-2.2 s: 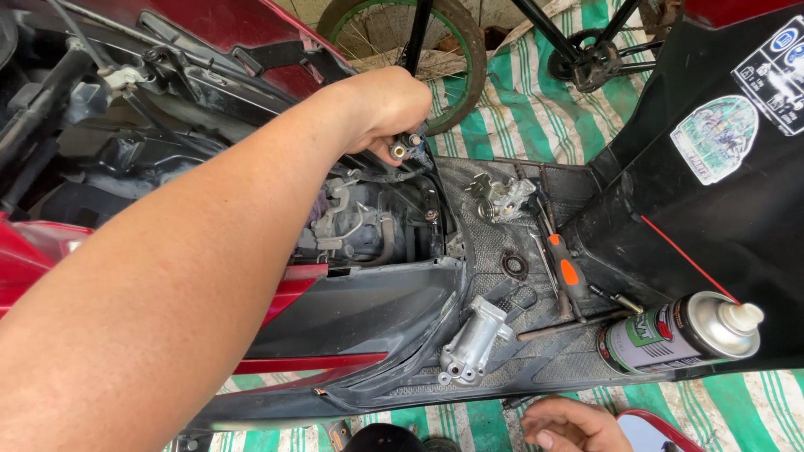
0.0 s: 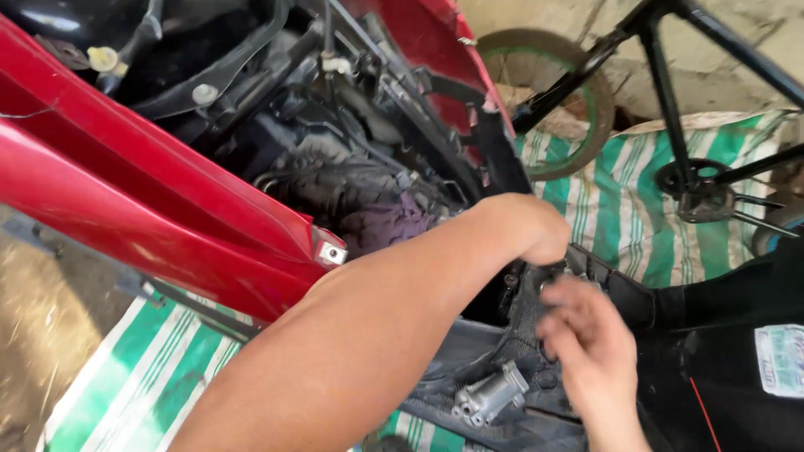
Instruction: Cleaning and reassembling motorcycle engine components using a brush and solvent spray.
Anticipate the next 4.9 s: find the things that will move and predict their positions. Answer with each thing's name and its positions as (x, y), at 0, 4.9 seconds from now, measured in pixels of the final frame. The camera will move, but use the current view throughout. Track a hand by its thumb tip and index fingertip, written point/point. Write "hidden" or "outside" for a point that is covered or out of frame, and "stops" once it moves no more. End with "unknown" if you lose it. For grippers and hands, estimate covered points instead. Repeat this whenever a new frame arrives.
left hand: (550, 254)/(543, 256) (24, 216)/(26, 187)
right hand: (543, 324)/(554, 286) outside

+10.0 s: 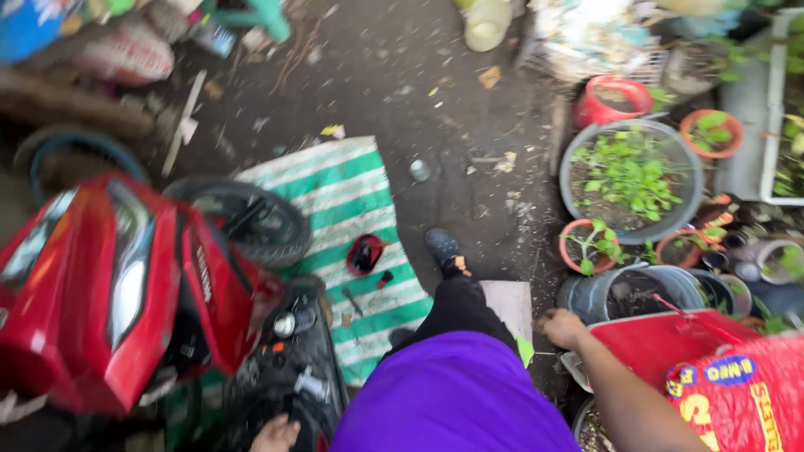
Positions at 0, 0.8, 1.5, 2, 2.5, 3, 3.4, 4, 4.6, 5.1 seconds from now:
black oval intake spacer flange: hidden hidden (272, 370) (272, 370) (272, 370) (270, 370) (268, 371) (344, 310) (351, 322) (355, 328)
left hand: (303, 432)/(290, 428) outside outside (380, 330)/(371, 329) (378, 313)/(376, 310) (371, 315)/(372, 311) (364, 339)/(359, 338) (333, 341)/(325, 339) (355, 343)/(332, 341) (353, 338)/(338, 337)
right hand: (535, 323)/(538, 322) (498, 171)/(491, 181) (455, 256)/(461, 258) (427, 288)/(428, 279) (311, 360)/(300, 361) (278, 367)/(265, 360) (275, 378)/(258, 374) (342, 309)/(336, 314) (352, 308)/(343, 319) (354, 318)/(350, 324)

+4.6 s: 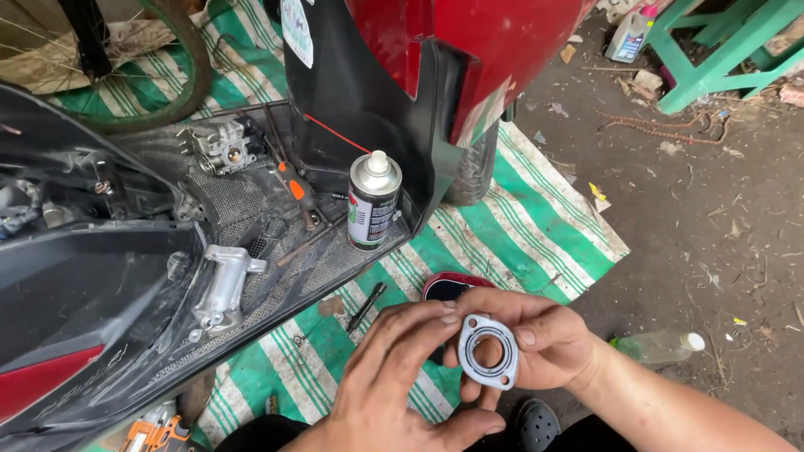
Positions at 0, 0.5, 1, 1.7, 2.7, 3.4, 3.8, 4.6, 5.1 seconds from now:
black oval intake spacer flange: (487, 352) (472, 368) (470, 386) (465, 392) (441, 346) (312, 248) (408, 304) (445, 338) (458, 349)
left hand: (502, 413)/(454, 316) (479, 388)/(466, 334) (450, 366)/(456, 325) (449, 370)/(451, 334) (458, 375)/(445, 302) (334, 272)/(281, 223) (417, 333)/(404, 268) (454, 357)/(449, 319) (462, 365)/(467, 329)
right hand: (520, 338)/(452, 319) (509, 358)/(458, 346) (500, 370)/(436, 344) (485, 368)/(429, 364) (465, 338)/(425, 321) (457, 331)/(450, 323) (458, 331)/(430, 310) (469, 342)/(454, 341) (465, 331)/(476, 347)

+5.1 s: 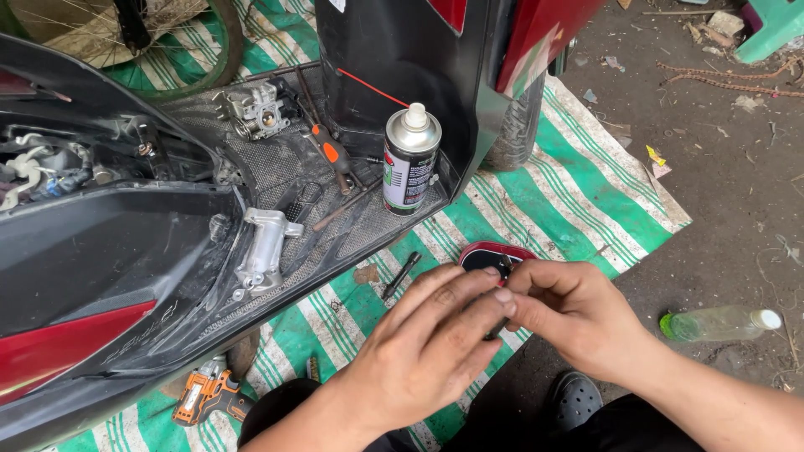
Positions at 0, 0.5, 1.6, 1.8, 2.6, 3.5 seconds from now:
black oval intake spacer flange: (495, 320) (466, 273) (461, 289) (461, 292) (469, 304) (472, 313)
left hand: (500, 337)/(507, 299) (446, 292)/(452, 239) (417, 284)/(475, 251) (419, 291)/(479, 257) (427, 298)/(487, 270) (431, 308)/(494, 277)
right hand: (502, 302)/(514, 319) (523, 286)/(523, 312) (534, 314)/(520, 293) (530, 320)/(524, 299) (524, 324)/(520, 306) (527, 321)/(517, 309)

